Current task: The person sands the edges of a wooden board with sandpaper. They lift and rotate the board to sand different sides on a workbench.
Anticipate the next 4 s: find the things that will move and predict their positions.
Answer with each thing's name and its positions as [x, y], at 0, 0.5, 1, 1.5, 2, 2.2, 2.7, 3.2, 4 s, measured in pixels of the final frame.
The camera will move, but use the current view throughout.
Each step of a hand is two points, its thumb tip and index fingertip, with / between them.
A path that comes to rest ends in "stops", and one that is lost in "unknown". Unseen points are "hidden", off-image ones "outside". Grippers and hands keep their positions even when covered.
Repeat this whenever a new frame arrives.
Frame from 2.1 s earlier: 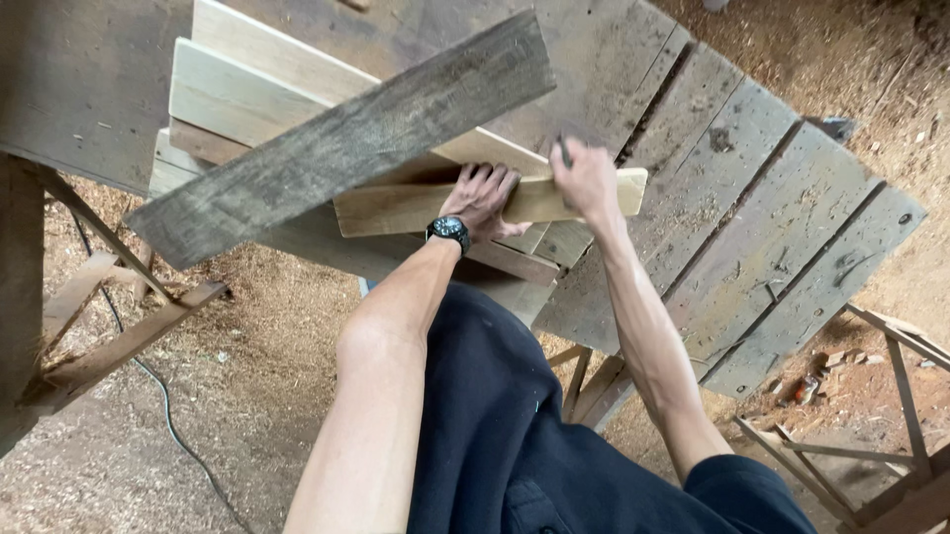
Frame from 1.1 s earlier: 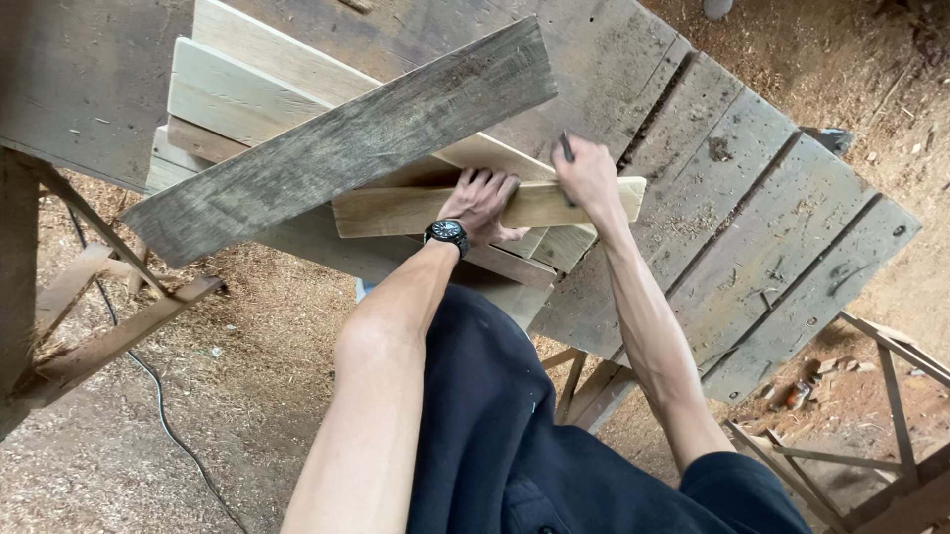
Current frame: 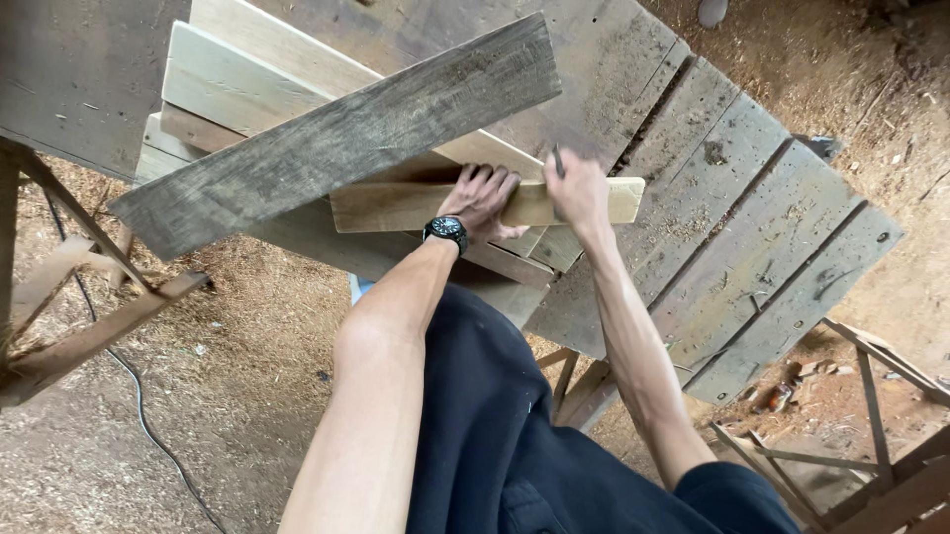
dark folded sandpaper: [558, 178] [555, 188] [556, 162] [557, 165] [559, 180] [561, 158] [558, 175] [559, 145] [558, 143]
right hand: [553, 157]/[556, 181] [548, 166]/[552, 187] [549, 129]/[553, 141] [552, 151]/[554, 170] [553, 150]/[552, 171] [557, 139]/[556, 159] [551, 159]/[555, 179] [551, 111]/[558, 125] [553, 134]/[556, 153]

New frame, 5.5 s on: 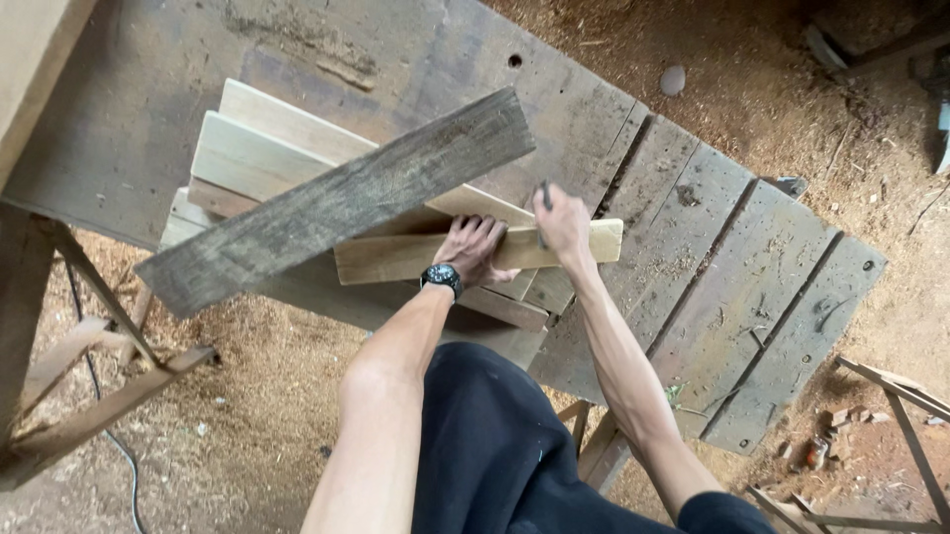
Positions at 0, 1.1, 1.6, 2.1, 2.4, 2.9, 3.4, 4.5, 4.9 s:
dark folded sandpaper: [545, 200] [563, 218] [556, 227] [548, 221] [546, 217] [550, 235] [547, 210] [544, 202] [544, 217]
right hand: [537, 191]/[541, 200] [546, 200]/[555, 213] [541, 205]/[549, 220] [535, 199]/[541, 210] [532, 195]/[539, 199] [538, 211]/[546, 230] [542, 193]/[544, 210] [537, 187]/[540, 203] [535, 203]/[540, 218]

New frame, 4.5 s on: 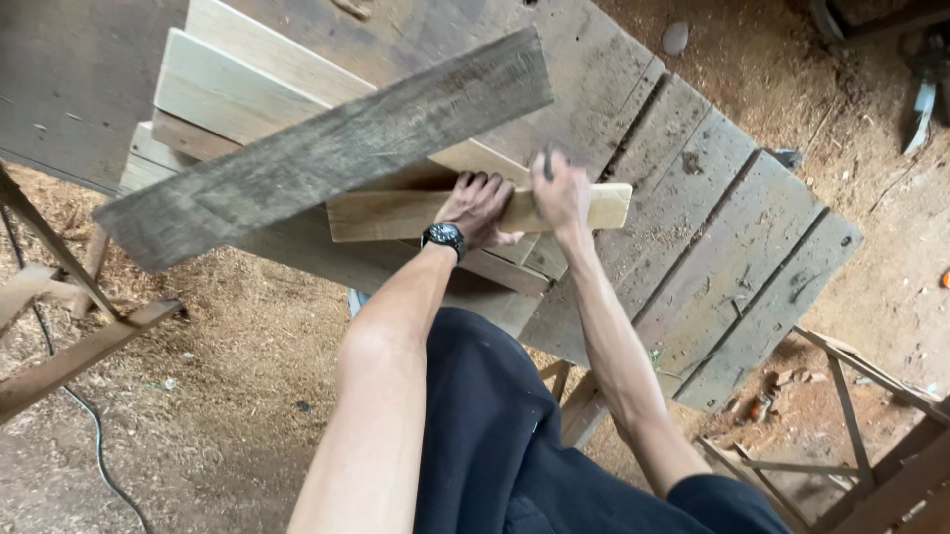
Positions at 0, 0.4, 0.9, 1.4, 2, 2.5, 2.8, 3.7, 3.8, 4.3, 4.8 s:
dark folded sandpaper: [548, 168] [545, 184] [549, 175] [547, 169] [545, 178] [542, 188] [547, 170] [545, 175] [546, 180] stops
right hand: [541, 151]/[542, 169] [538, 168]/[541, 184] [545, 153]/[544, 172] [541, 153]/[542, 170] [541, 155]/[544, 170] [536, 172]/[539, 185] [543, 155]/[543, 170] stops

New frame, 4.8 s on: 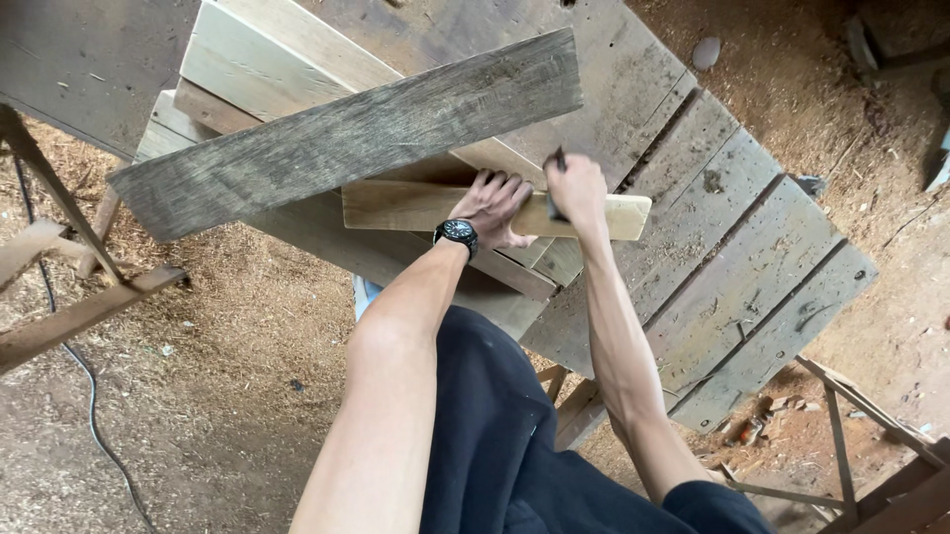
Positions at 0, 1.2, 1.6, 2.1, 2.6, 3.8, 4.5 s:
right hand: [555, 157]/[555, 170] [548, 156]/[548, 172] [549, 152]/[551, 167] [546, 167]/[543, 189] [550, 155]/[548, 169] [562, 153]/[565, 175] [560, 159]/[561, 183]

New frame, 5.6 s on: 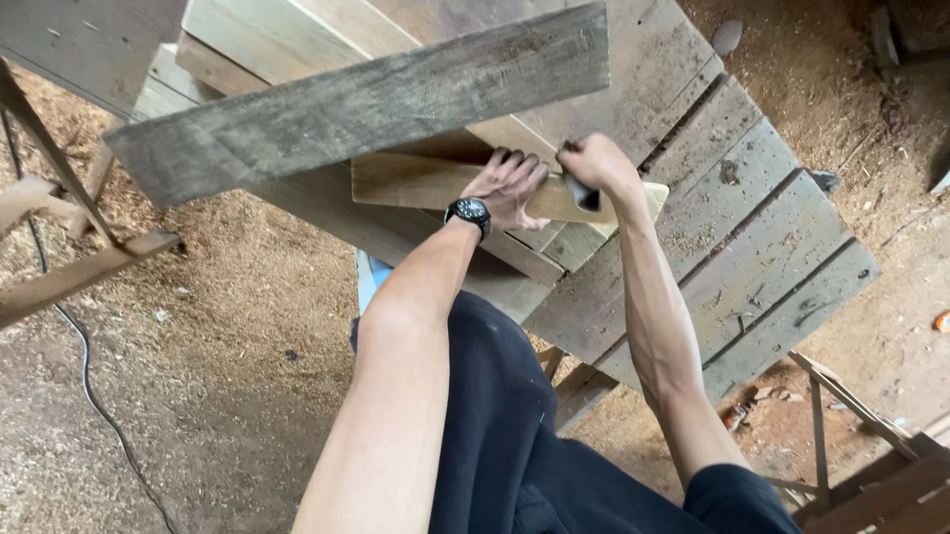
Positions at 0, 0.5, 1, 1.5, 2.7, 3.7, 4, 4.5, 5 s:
dark folded sandpaper: [577, 181] [564, 179] [571, 183] [573, 184] [584, 180] [593, 172] [598, 174] [612, 197] [607, 173]
right hand: [562, 157]/[566, 175] [553, 156]/[562, 168] [558, 163]/[566, 177] [554, 162]/[564, 175] [568, 165]/[577, 181] [582, 147]/[590, 165] [588, 153]/[595, 173] [597, 168]/[603, 191] [605, 144]/[601, 171]

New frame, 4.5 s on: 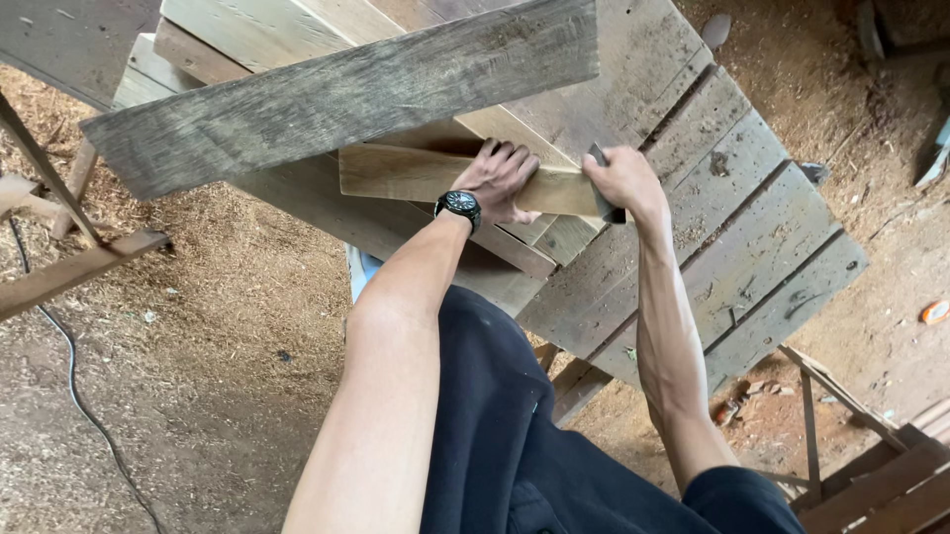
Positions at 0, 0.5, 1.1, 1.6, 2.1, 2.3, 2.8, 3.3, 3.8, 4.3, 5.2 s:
narrow light wooden board: [499, 184] [498, 178] [500, 179] [500, 181] [501, 179] [500, 182] [502, 174] [504, 175] [500, 165] [524, 136] [503, 166]
dark folded sandpaper: [606, 187] [601, 162] [593, 162] [584, 157] [580, 154] [577, 160] [572, 148] [615, 162] [570, 163] [722, 140] [705, 166]
left hand: [532, 220]/[528, 159] [534, 211]/[529, 154] [537, 208]/[530, 154] [536, 215]/[532, 153] [536, 213]/[530, 156] [536, 215]/[532, 157] [540, 207]/[530, 155] [538, 211]/[536, 148] [535, 189]/[539, 114] [521, 166]/[524, 105] [503, 197]/[505, 121]
right hand: [590, 158]/[597, 181] [598, 133]/[595, 161] [590, 140]/[584, 164] [584, 139]/[579, 167] [576, 132]/[568, 157] [571, 139]/[569, 160] [575, 119]/[569, 141] [617, 129]/[609, 141] [605, 131]/[596, 121] [731, 108]/[721, 107] [732, 146]/[715, 140]

